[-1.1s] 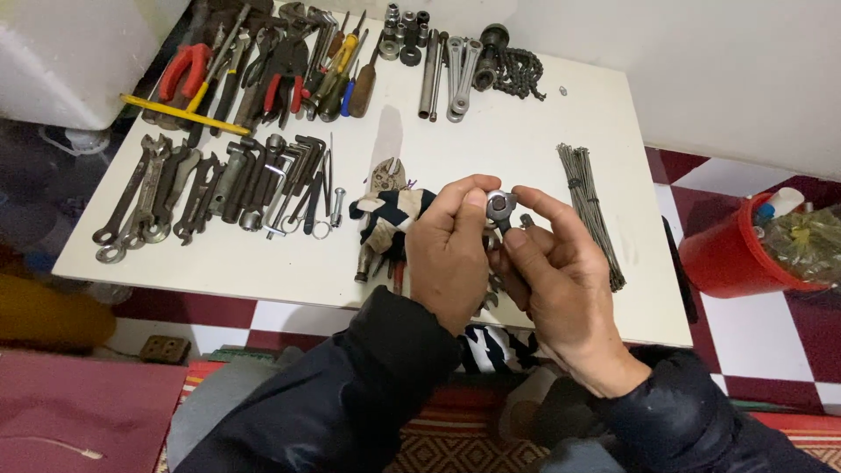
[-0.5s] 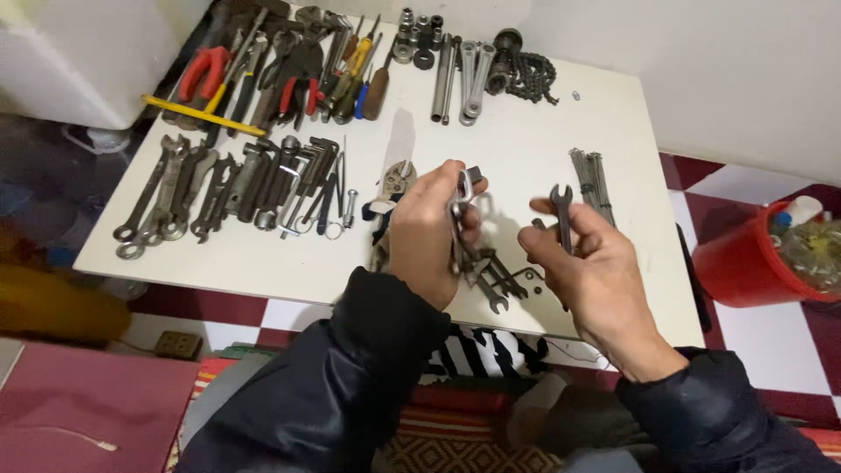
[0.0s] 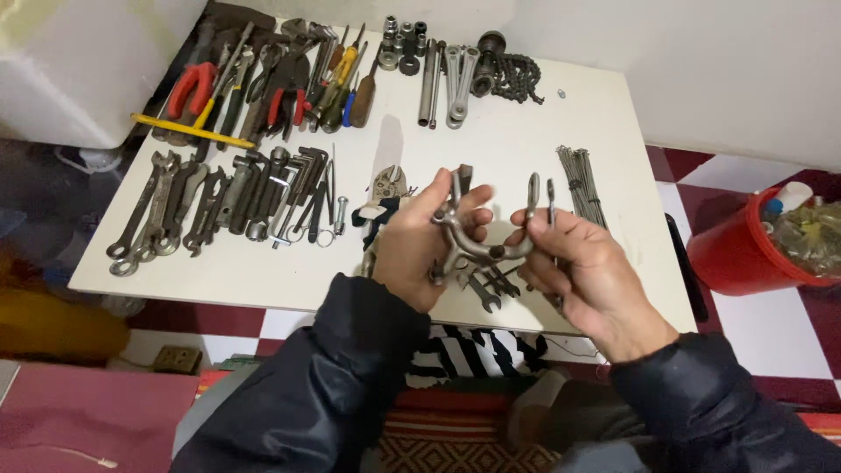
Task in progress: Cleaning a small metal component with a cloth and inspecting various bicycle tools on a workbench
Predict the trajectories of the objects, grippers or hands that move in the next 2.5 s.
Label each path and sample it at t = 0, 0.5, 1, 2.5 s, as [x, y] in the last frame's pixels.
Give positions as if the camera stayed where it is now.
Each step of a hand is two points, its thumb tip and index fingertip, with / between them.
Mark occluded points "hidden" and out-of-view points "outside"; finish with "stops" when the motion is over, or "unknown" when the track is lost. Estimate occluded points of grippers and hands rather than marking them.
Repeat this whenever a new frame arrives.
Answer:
silver bicycle brake caliper: [478, 239] [510, 224] [468, 240] [475, 259]
small dark open-end wrench: [552, 217] [547, 222] [543, 238] [545, 253]
left hand: [446, 186]/[471, 186] [513, 209]/[515, 202] [469, 210]/[480, 212] [484, 239]/[496, 233]
right hand: [532, 224]/[513, 221] [483, 235]/[501, 236] [540, 248]/[542, 241] [542, 229]/[543, 217]

